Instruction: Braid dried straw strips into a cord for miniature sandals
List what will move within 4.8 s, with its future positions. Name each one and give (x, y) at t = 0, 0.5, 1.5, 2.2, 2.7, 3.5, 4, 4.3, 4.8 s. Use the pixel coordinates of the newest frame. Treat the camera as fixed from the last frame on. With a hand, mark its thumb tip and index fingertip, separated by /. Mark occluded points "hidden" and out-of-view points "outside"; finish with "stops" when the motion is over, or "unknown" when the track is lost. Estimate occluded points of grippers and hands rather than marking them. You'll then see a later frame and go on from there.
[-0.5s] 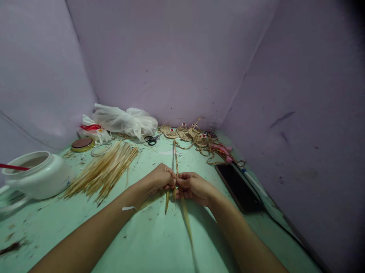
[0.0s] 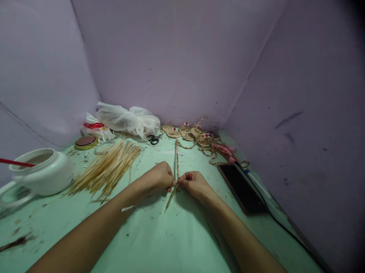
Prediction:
wide dried straw strip: hidden hidden hidden hidden hidden hidden hidden (121, 157) (129, 163)
left hand: (173, 185)/(171, 189) (183, 197)/(183, 195) (179, 185)/(177, 184) (176, 185)/(177, 187) (162, 175)/(161, 179) (130, 156)/(130, 157) (135, 153)/(136, 154) (131, 140)/(130, 140) (135, 147)/(132, 147)
right hand: (180, 183)/(180, 186) (181, 185)/(179, 183) (182, 191)/(181, 194) (180, 183)/(183, 187) stops

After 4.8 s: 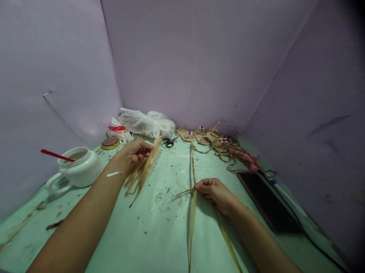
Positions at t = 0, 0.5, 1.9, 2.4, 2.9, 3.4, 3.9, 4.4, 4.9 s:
wide dried straw strip: (148, 164) (142, 168) (165, 204) (162, 215) (200, 212) (242, 209) (243, 221) (244, 225) hidden
left hand: (153, 149)/(150, 148) (159, 155)/(160, 158) (190, 190)/(187, 193) (190, 190)/(189, 192) (198, 189)/(192, 194) (204, 186)/(190, 189) (203, 186)/(190, 186) (196, 184)/(193, 185) (195, 188)/(193, 189)
right hand: (195, 188)/(197, 191) (195, 188)/(197, 191) (195, 188)/(198, 190) (193, 186)/(194, 191) (192, 187)/(196, 191) (191, 183)/(190, 187) (199, 186)/(196, 184) (198, 185)/(199, 184) (199, 188)/(199, 191)

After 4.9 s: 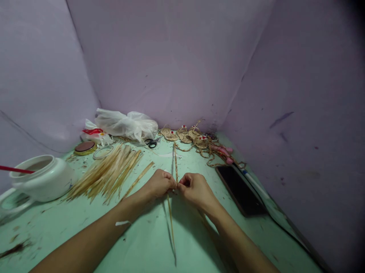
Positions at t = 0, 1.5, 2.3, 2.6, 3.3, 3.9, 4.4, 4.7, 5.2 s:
braided straw cord: (177, 174) (173, 180) (173, 178) (174, 179) stops
left hand: (175, 186)/(174, 188) (168, 193)/(168, 198) (176, 191)/(174, 197) (171, 194)/(172, 197) (174, 193)/(170, 195) (167, 196)/(165, 201) (172, 196)/(169, 202) (176, 191)/(172, 197) (169, 198)/(169, 200)
right hand: (180, 186)/(180, 189) (175, 191)/(174, 193) (172, 190)/(173, 192) (179, 191)/(176, 195) (175, 197)/(175, 202) (173, 193)/(174, 197) (171, 195)/(173, 193) (170, 194)/(172, 194) (179, 196)/(176, 199)

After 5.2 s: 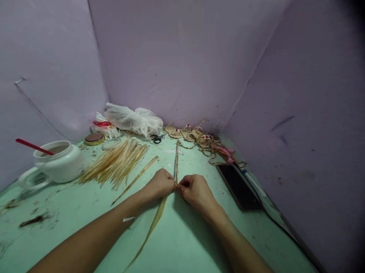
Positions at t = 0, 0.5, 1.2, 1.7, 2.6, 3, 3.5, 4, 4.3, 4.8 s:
long dried straw strip: (136, 178) (136, 178) (136, 178) (136, 178) (136, 178) (136, 178) (136, 178) (136, 178) (138, 174) (141, 198)
left hand: (172, 188)/(172, 190) (174, 189)/(173, 191) (170, 189)/(169, 195) (178, 202)/(180, 195) (175, 189)/(172, 192) (177, 191)/(172, 189) (178, 189)/(174, 191) (173, 191)/(171, 194) (152, 161)/(152, 163) (159, 189)/(161, 191)

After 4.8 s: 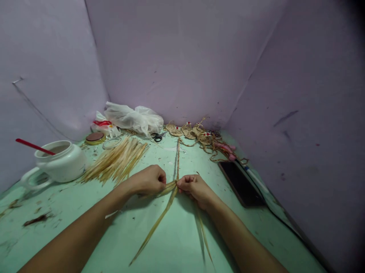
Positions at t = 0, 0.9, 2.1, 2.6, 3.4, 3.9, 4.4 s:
long dried straw strip: (143, 196) (139, 220) (135, 222) (140, 219) (148, 216) (203, 221) (207, 218)
left hand: (161, 187)/(163, 189) (171, 191)/(161, 193) (175, 190)/(167, 196) (171, 189)/(171, 191) (173, 186)/(174, 190) (177, 188)/(176, 189) (175, 189)/(175, 186)

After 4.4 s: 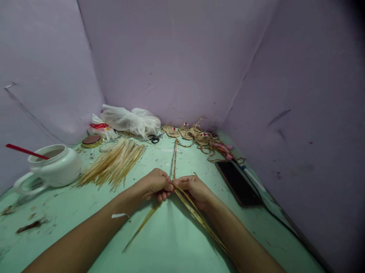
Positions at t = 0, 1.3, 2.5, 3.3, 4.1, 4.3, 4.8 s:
long dried straw strip: (201, 220) (197, 210) hidden hidden hidden hidden hidden
left hand: (171, 191)/(172, 187) (180, 186)/(173, 191) (176, 187)/(175, 190) (170, 190)/(172, 192) unknown
right hand: (172, 183)/(171, 190) (174, 191)/(174, 189) (178, 198)/(175, 203) (175, 185)/(177, 192) (171, 188)/(173, 191) (169, 185)/(173, 192) (173, 191)/(173, 195)

